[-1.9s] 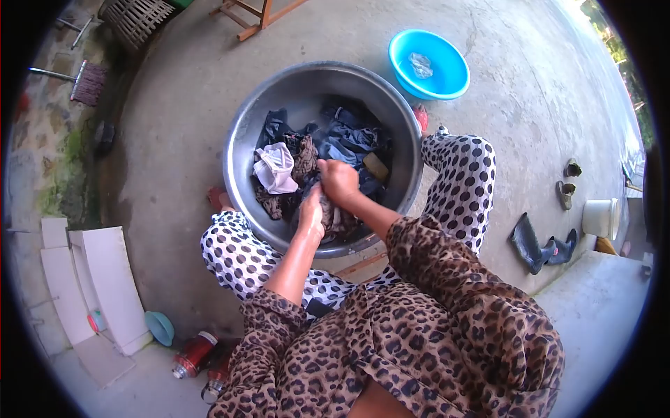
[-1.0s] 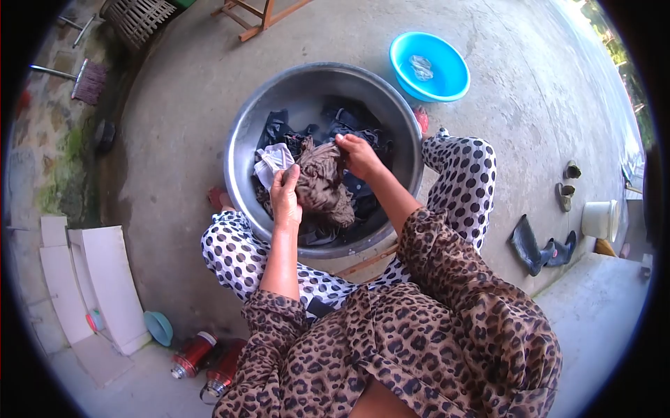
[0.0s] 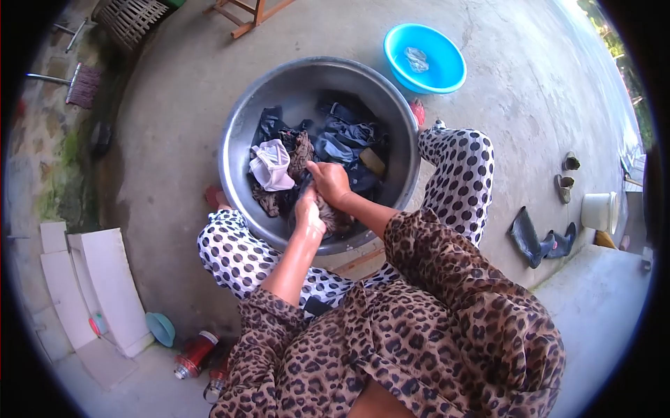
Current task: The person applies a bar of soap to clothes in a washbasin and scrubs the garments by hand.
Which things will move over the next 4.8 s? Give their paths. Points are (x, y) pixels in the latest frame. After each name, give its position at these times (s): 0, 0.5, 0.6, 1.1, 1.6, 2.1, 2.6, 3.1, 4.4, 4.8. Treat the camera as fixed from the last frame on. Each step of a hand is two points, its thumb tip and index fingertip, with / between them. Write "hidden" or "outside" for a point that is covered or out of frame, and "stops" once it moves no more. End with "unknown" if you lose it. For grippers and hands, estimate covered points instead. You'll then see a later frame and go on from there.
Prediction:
leopard-print garment: (332, 217) (310, 193) (312, 189) (320, 165) (310, 159) (330, 192) (333, 192) (329, 189) (327, 192) (343, 196)
left hand: (311, 180)/(323, 180) (275, 168)/(277, 164) (278, 169)/(273, 171) (299, 168)/(295, 168) (269, 163)/(273, 159) (283, 175)/(298, 171) (286, 197)/(295, 198) (325, 179)/(315, 179) (279, 187)/(292, 187) (301, 188)/(309, 186)
right hand: (308, 164)/(317, 176) (317, 205)/(326, 192) (330, 193)/(338, 177) (320, 149)/(325, 135) (335, 119)/(320, 124) (276, 202)/(288, 199) (283, 199)/(294, 200) (324, 135)/(325, 155) (272, 215)/(286, 212) (296, 192)/(303, 194)

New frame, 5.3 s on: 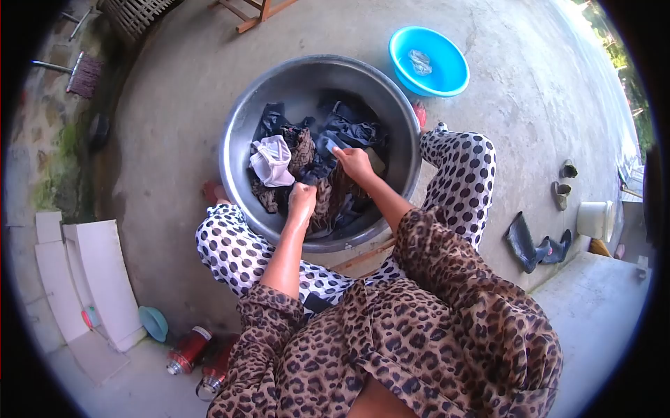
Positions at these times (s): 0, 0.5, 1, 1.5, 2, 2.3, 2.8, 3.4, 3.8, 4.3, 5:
leopard-print garment: (328, 199) (325, 187) (305, 168) (299, 191) (326, 211) (325, 222) (323, 225) (320, 185) (339, 196) (342, 197) (347, 198)
left hand: (313, 189)/(312, 190) (318, 180)/(312, 182) (272, 164)/(273, 155) (272, 165)/(280, 162) (306, 173)/(314, 172) (302, 179)/(310, 177) (306, 175)/(314, 172) (286, 164)/(293, 159) (276, 174)/(296, 164) (298, 177)/(311, 173) (309, 177)/(320, 172)
right hand: (332, 149)/(340, 161) (327, 177)/(325, 157) (335, 139)/(327, 135) (300, 164)/(309, 140) (311, 167)/(315, 171) (300, 179)/(306, 181) (301, 175)/(308, 177) (334, 146)/(331, 151) (286, 197)/(294, 183) (290, 204)/(293, 199) (294, 184)/(296, 181)

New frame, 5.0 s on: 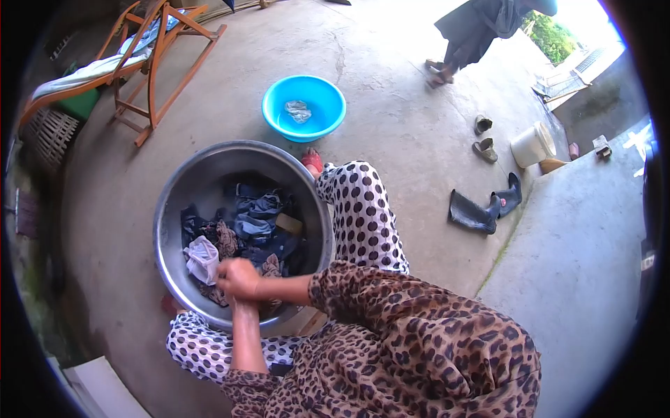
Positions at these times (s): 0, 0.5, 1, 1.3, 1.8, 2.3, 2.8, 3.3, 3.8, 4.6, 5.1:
leopard-print garment: (270, 272) (266, 274) (246, 267) (245, 270) (265, 280) (267, 275) (252, 270) (236, 256) (216, 267) (239, 261) (236, 266)
left hand: (232, 267)/(240, 259) (227, 271)/(241, 260) (224, 262)/(229, 260) (209, 268)/(219, 264) (219, 285)/(222, 285) (227, 269)/(239, 268) (226, 256)/(231, 252) (217, 266)/(212, 255) (183, 267)/(189, 250) (223, 273)/(209, 278) (233, 275)/(229, 271)
right hand: (219, 279)/(221, 276) (214, 294)/(214, 285) (237, 240)/(234, 234) (234, 247)/(225, 238) (217, 277)/(224, 275) (221, 272)/(231, 274) (232, 222)/(232, 232) (245, 202)/(243, 195) (247, 267)/(231, 254) (228, 223)/(233, 225) (240, 262)/(235, 252)

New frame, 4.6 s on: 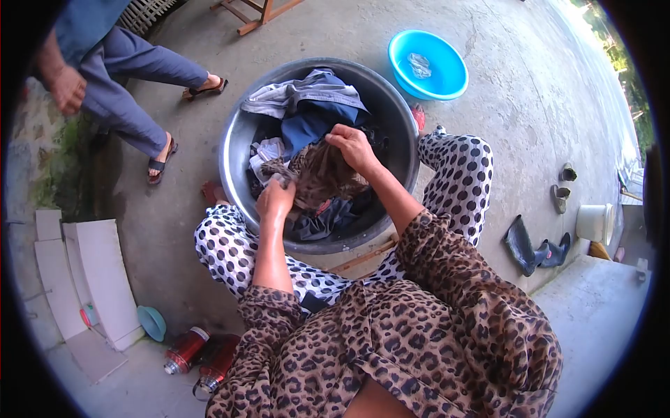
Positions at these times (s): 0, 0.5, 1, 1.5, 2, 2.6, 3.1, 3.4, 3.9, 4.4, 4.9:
leopard-print garment: (319, 176) (317, 179) (302, 170) (326, 198) (320, 192) (322, 201) (322, 203) (323, 198) (324, 196) (323, 196) (317, 197)
dark blue trousers with grey lining: (309, 107) (309, 107) (309, 107) (309, 107) (309, 107) (309, 107) (304, 112) (303, 115) (320, 125) (320, 104) (311, 105)
left hand: (295, 181)/(275, 181) (308, 187)/(304, 181) (263, 158)/(265, 153) (266, 173)/(281, 183) (287, 192)/(293, 187) (311, 189)/(305, 192) (336, 197)/(332, 198) (335, 191)/(335, 192) stops
right hand: (330, 133)/(334, 138) (325, 177)/(323, 165) (337, 133)/(329, 132) (269, 223)/(276, 211) (281, 193)/(288, 197) (322, 131)/(316, 95) (315, 127)/(306, 104) (312, 129)/(313, 120) (319, 120)/(321, 130) (327, 132)/(324, 108) (319, 125)/(319, 118)

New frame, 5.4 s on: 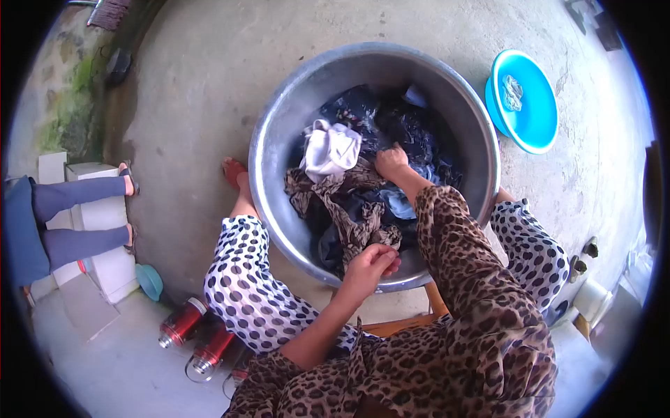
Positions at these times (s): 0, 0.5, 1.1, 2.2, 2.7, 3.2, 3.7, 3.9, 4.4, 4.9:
leopard-print garment: (361, 230) (354, 212) (365, 261) stops
pale lilac bra: (331, 149) (335, 142) (379, 202) (382, 274) (399, 248) (401, 267) (375, 310) (370, 302) (337, 248) (347, 248)
dark blue trousers with grey lining: (398, 127) (423, 177) stops
left hand: (390, 251)/(395, 253) (389, 247)/(394, 249) (368, 233)/(334, 202) (347, 251)/(372, 230) (377, 250)/(364, 218) (377, 256)/(372, 241) (402, 267)/(398, 243) (401, 275)/(396, 245) (344, 240)/(359, 213) (322, 239)/(355, 215)
right hand: (375, 164)/(381, 157) (341, 177)/(348, 152) (383, 193)/(377, 185) (419, 253)/(402, 239) (423, 242)/(436, 227) (420, 244)/(439, 234) (346, 330)/(354, 314) (334, 298)/(343, 278) (429, 211)/(439, 201) (429, 211)/(441, 205)

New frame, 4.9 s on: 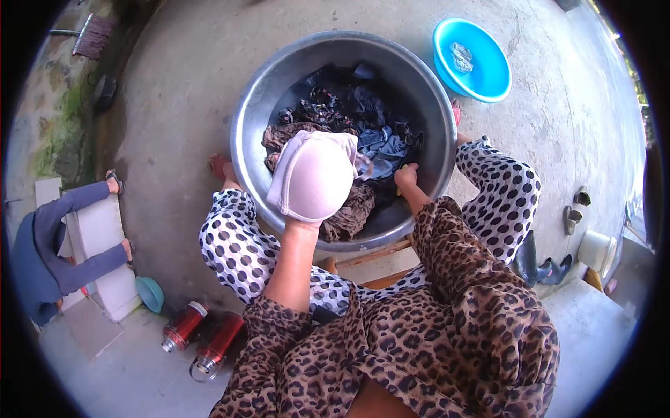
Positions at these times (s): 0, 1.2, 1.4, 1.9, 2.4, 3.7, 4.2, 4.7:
pale lilac bra: (314, 176) (332, 167) (346, 162) (328, 171) (339, 180) (343, 184) (313, 157) (358, 172)
yellow soap bar: (402, 188) (301, 204) (292, 174) (317, 138) hidden (396, 176) (375, 228) hidden
left hand: (291, 168)/(317, 149) (282, 170)/(301, 154) (299, 161)/(317, 146) (294, 155)/(328, 141) (306, 155)/(326, 146) (299, 156)/(320, 142) (285, 146)/(301, 134) (317, 166)/(317, 145)
right hand: (399, 170)/(410, 163) (289, 199)/(287, 182) (288, 168)/(288, 154) (311, 145)/(311, 129) (334, 145)/(338, 140) (369, 153)/(355, 153) (328, 204)/(324, 195) (296, 178)/(290, 159)

